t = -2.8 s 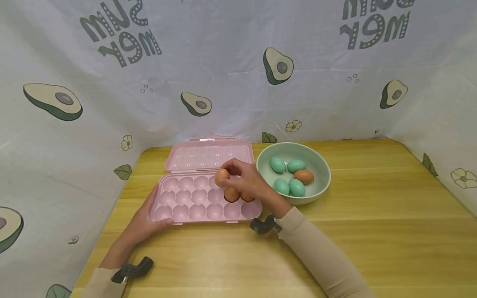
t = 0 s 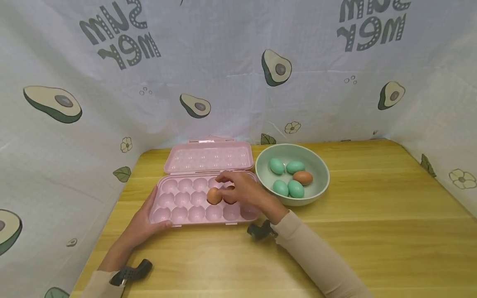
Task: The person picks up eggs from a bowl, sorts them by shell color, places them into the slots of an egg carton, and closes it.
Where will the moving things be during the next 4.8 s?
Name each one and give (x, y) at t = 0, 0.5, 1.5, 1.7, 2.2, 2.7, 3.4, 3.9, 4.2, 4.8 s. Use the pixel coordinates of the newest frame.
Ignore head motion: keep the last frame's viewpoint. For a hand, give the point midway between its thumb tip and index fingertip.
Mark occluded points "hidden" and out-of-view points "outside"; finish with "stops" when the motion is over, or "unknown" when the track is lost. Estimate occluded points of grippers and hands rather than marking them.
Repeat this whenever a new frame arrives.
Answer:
right hand: (225, 188) (233, 178) (260, 167) (268, 166) (287, 164) (299, 163) (302, 170) (303, 172) stops

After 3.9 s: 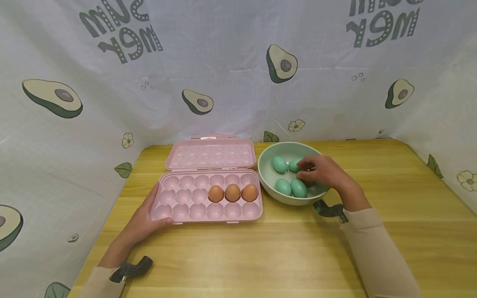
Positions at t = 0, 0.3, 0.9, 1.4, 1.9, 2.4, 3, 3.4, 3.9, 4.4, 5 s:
brown egg: (306, 176) (306, 176) (305, 175) (304, 175) (304, 174) (303, 171) (300, 165) (297, 162) (287, 162) (278, 162) (257, 162)
right hand: (307, 171) (308, 172) (309, 175) (309, 175) (309, 172) (310, 169) (307, 164) (304, 160) (294, 160) (285, 160) (265, 160)

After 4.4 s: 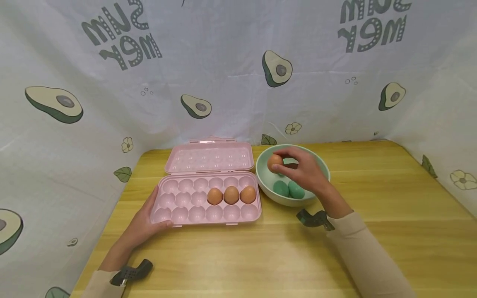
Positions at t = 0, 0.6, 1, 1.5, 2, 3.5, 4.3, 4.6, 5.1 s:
brown egg: (275, 163) (254, 163) (245, 164) (236, 165) (226, 169) (200, 185) (198, 194) stops
right hand: (282, 162) (262, 161) (252, 162) (243, 163) (232, 168) (204, 184) (202, 195) stops

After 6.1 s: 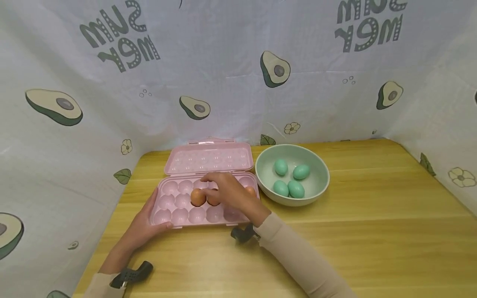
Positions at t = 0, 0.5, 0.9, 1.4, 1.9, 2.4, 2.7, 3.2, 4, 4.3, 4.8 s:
right hand: (209, 187) (218, 177) (231, 172) (248, 166) (261, 163) (274, 159) (282, 156) (285, 160) (282, 167) (282, 171) (282, 173)

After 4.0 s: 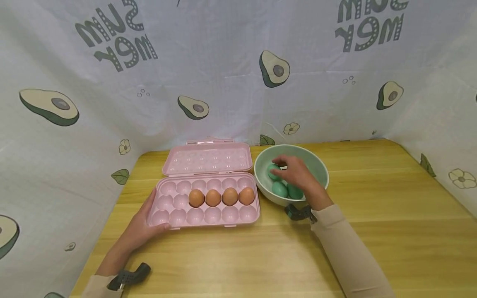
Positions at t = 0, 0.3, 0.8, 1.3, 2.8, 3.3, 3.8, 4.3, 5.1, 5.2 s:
mint green egg: (274, 171) (274, 174) (274, 175) (274, 174) (269, 166) (263, 174) (261, 180) (257, 182) (252, 194) (252, 195)
right hand: (281, 167) (281, 172) (281, 174) (281, 172) (278, 165) (273, 175) (268, 180) (264, 182) (260, 196) (260, 197)

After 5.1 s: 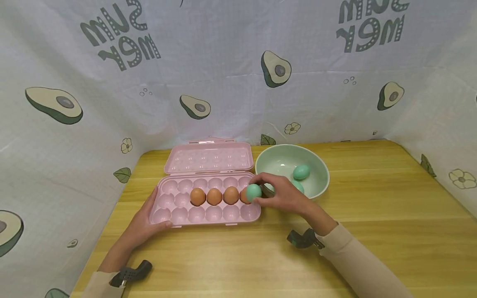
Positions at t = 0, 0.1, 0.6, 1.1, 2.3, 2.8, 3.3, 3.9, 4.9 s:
mint green egg: (253, 193) (253, 194) (252, 198) (251, 199) (249, 208) stops
right hand: (261, 194) (261, 196) (258, 199) (257, 201) (257, 208) (257, 206) (259, 202) (268, 189) (300, 168)

